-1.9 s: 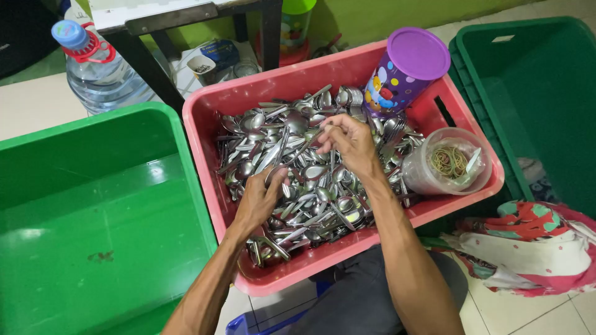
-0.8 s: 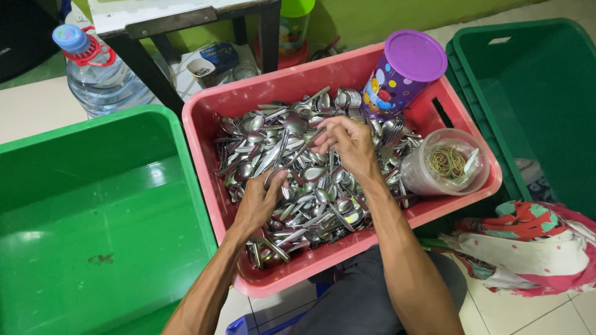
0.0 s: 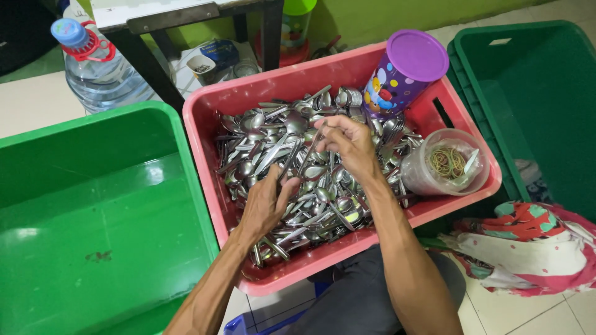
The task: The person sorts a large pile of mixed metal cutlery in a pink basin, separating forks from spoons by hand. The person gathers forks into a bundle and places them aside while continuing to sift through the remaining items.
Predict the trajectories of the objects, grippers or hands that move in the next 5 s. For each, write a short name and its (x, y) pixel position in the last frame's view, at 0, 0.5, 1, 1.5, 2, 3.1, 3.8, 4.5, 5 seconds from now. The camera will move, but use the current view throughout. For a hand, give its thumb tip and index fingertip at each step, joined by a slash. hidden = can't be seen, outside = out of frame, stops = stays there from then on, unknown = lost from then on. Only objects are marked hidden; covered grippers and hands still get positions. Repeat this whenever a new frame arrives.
bundle of metal spoons: (285, 167) (284, 161) (289, 170) (245, 155) (224, 155) (214, 151) (215, 153) (219, 152) (227, 146)
left hand: (301, 180)/(288, 184) (288, 173)/(293, 187) (284, 173)/(302, 188) (255, 159)/(265, 161) (233, 156)/(246, 152) (224, 152)/(238, 148) (225, 153)/(238, 148) (228, 151)/(241, 147) (237, 153)/(250, 147)
right hand: (324, 128)/(318, 122) (321, 135)/(315, 124) (298, 143)/(291, 134) (321, 146)/(316, 147) (296, 189)/(296, 188) (284, 172)/(287, 172) (332, 128)/(326, 127) (298, 145)/(295, 144) (321, 125)/(319, 124)

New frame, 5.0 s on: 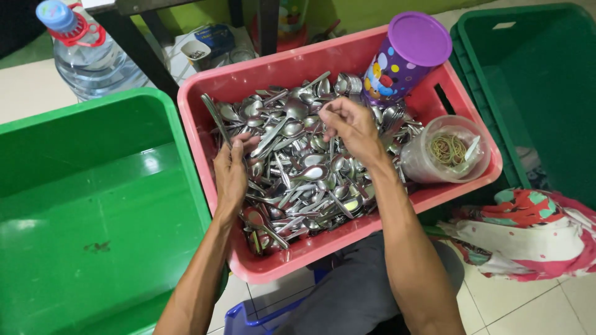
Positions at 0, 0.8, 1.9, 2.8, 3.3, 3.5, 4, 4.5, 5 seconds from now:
bundle of metal spoons: (225, 136) (283, 164) (244, 149) (289, 164) (233, 153) (233, 151) (260, 151) (287, 162) (243, 154)
left hand: (236, 142)/(249, 136) (288, 173)/(299, 178) (254, 152)/(264, 149) (298, 172)/(306, 177) (242, 153)/(250, 150) (245, 153)/(253, 150) (272, 154)/(280, 151) (294, 172)/(304, 173) (255, 154)/(262, 150)
right hand: (322, 113)/(321, 112) (297, 118)/(292, 124) (292, 147)/(295, 141) (294, 130)/(293, 131) (288, 187)/(293, 188) (287, 186)/(293, 183) (324, 113)/(319, 117) (302, 121)/(293, 126) (296, 162)/(298, 165)

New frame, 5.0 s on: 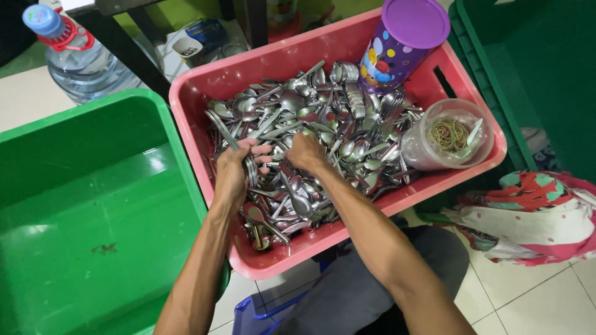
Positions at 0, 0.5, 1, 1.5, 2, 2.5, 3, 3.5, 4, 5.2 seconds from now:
bundle of metal spoons: (235, 146) (257, 145) (283, 154) (298, 164) (276, 149) (229, 143) (230, 141) (272, 145) (243, 146) (254, 139)
left hand: (246, 146)/(253, 142) (266, 152)/(274, 143) (291, 163)/(302, 160) (295, 173)/(309, 192) (282, 158)/(292, 159) (239, 146)/(246, 140) (241, 144)/(248, 138) (278, 156)/(286, 151) (254, 141)/(264, 138) (264, 143)/(272, 139)
right hand: (291, 152)/(294, 156) (322, 96)/(326, 98) (289, 117)/(285, 119) (310, 96)/(307, 124) (319, 85)/(299, 106) (283, 154)/(284, 160) (291, 153)/(292, 154) (298, 113)/(294, 120) (292, 146)/(294, 150) (305, 110)/(305, 115)

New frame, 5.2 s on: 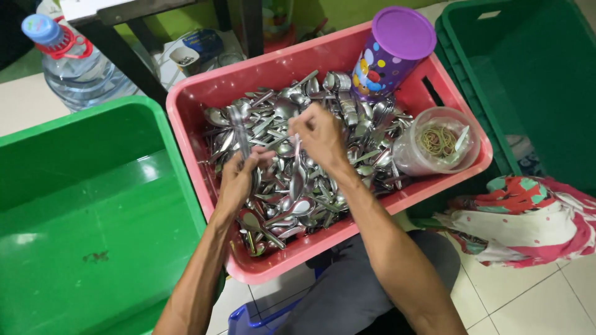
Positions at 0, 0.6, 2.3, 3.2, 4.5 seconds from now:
bundle of metal spoons: (245, 149) (275, 161) (243, 153) (246, 151) (273, 156)
left hand: (255, 153)/(263, 149) (283, 172)/(292, 172) (251, 154)/(259, 155) (257, 153)/(261, 151) (282, 159)/(290, 161)
right hand: (295, 121)/(295, 126) (278, 123)/(280, 122) unknown

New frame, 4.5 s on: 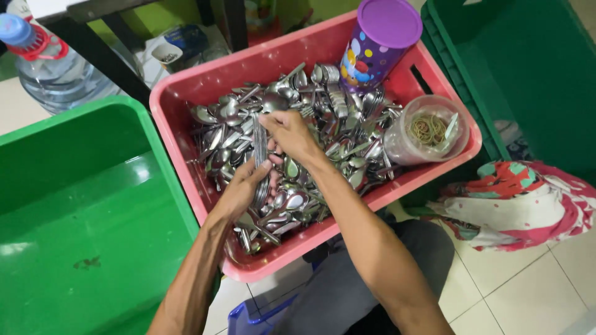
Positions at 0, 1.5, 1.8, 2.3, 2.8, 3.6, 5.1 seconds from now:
bundle of metal spoons: (261, 156) (217, 152) (262, 153) (289, 170) (238, 149) (237, 144) (235, 153)
left hand: (270, 159)/(278, 161) (221, 146)/(231, 138) (267, 158)/(275, 162) (289, 175)/(305, 187) (251, 151)/(262, 148) (249, 151)/(258, 148) (242, 150)/(249, 152)
right hand: (261, 112)/(260, 120) (237, 161)/(241, 160) (271, 109)/(267, 120) (303, 95)/(305, 129) (315, 123)/(316, 132) (328, 95)/(326, 99) (265, 145)/(255, 143)

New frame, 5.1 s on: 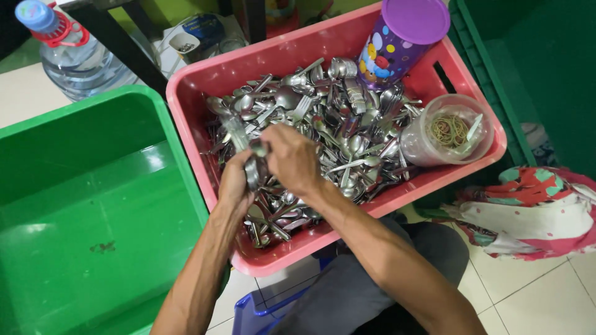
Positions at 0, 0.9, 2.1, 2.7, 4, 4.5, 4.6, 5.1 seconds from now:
bundle of metal spoons: (244, 151) (275, 152) (278, 153) (267, 148) (267, 162) (239, 150) stops
left hand: (251, 148)/(258, 150) (283, 157)/(291, 163) (285, 157)/(297, 165) (277, 154)/(282, 170) (280, 157)/(292, 164) (252, 144)/(263, 139) stops
right hand: (274, 145)/(264, 142) (287, 125)/(282, 119) (291, 122)/(293, 125) (319, 109)/(313, 107) (306, 109)/(304, 126) (322, 145)/(324, 146) (320, 146)/(322, 146) (340, 124)/(341, 125)

